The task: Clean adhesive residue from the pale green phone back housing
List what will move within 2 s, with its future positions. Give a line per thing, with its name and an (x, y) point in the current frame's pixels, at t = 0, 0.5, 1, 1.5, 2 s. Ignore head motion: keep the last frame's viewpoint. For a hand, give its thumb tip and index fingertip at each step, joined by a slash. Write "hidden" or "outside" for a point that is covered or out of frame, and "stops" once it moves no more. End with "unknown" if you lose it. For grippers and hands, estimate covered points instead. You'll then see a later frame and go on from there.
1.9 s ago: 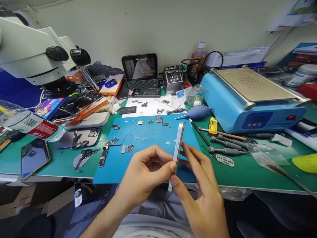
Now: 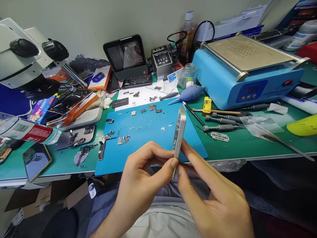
pale green phone back housing: (178, 137) (182, 139) (175, 136) (166, 137) (166, 134)
left hand: (177, 156)/(175, 159) (181, 162)/(180, 163) (172, 166)/(173, 165) (162, 160)/(164, 158) (160, 157)/(166, 151)
right hand: (182, 166)/(181, 139) (183, 170)/(183, 140) (179, 169)/(177, 141) (172, 165)/(170, 141) (171, 163)/(170, 142)

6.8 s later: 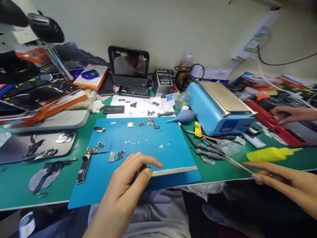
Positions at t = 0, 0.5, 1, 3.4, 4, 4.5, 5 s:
pale green phone back housing: (171, 173) (169, 172) (166, 173) (145, 177) (144, 178) (142, 175) (145, 176)
long metal tweezers: hidden hidden (215, 158) hidden hidden (167, 170) (174, 166)
left hand: (149, 162)/(158, 169) (148, 167)/(157, 169) (147, 165)/(157, 167) (135, 166)/(134, 180) stops

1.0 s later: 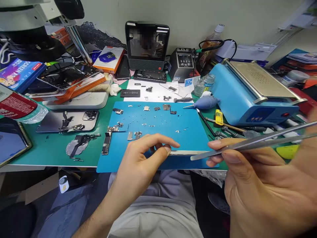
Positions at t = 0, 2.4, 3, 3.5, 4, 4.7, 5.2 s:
pale green phone back housing: (188, 154) (167, 155) (166, 155) (164, 153) (168, 154) (165, 152) (174, 151)
long metal tweezers: (258, 140) hidden hidden (196, 147) (203, 145) (176, 146) (187, 145)
left hand: (168, 146)/(179, 148) (156, 144)/(155, 157) (158, 144)/(154, 156) (157, 142)/(154, 157) (157, 144)/(154, 158) (156, 141)/(153, 157) (156, 141)/(152, 157)

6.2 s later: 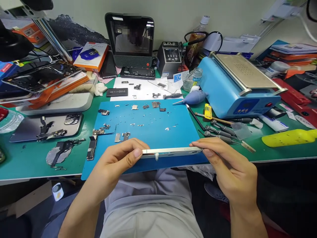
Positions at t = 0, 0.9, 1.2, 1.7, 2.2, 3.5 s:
pale green phone back housing: (171, 152) (172, 158) (172, 158) (173, 160) (173, 161) (175, 158)
long metal tweezers: (157, 156) (162, 172) (164, 174) (170, 183) (169, 185) (163, 176)
left hand: (144, 145)/(148, 159) (146, 154)/(145, 163) (145, 158)/(141, 168) (145, 164)/(141, 173) (145, 165)/(141, 174) (149, 162)/(151, 170)
right hand: (202, 148)/(193, 146) (204, 154)/(196, 152) (206, 154)/(196, 152) (206, 156)/(196, 153) (205, 156)/(196, 154) (204, 152)/(195, 149)

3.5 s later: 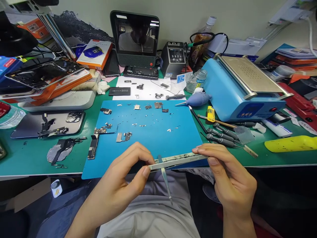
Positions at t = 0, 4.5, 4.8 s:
pale green phone back housing: (177, 161) (177, 156) (178, 154)
long metal tweezers: (165, 179) (227, 133) (230, 132)
left hand: (151, 164)/(153, 172) (163, 173)/(173, 177) (177, 165)/(169, 146)
right hand: (207, 156)/(199, 153) (206, 128)/(204, 131) (213, 128)/(204, 132)

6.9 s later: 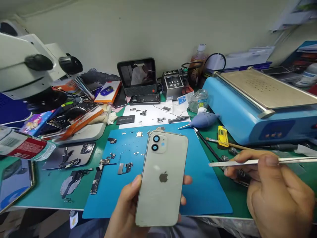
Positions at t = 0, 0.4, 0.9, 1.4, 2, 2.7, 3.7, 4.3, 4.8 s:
pale green phone back housing: (162, 178) (166, 188) (169, 182) (169, 187) (189, 217) (190, 218) (179, 203) (176, 203) (175, 203)
long metal tweezers: (263, 162) (249, 161) (223, 144) (206, 145) (213, 160) stops
left hand: (143, 164)/(172, 162) (146, 163)/(194, 186) (150, 167)/(174, 156) (145, 172)/(176, 167) (165, 197)/(172, 193) (171, 227)/(166, 219) (162, 210)/(157, 201) (161, 208)/(154, 196) (161, 209)/(152, 198)
right hand: (257, 152)/(236, 160) (239, 154)/(226, 164) (210, 152)/(214, 163) (212, 157)/(214, 150) (213, 230)/(193, 204) (209, 205)/(184, 185) (193, 192)/(182, 176) (188, 192)/(178, 175) (188, 191)/(178, 175)

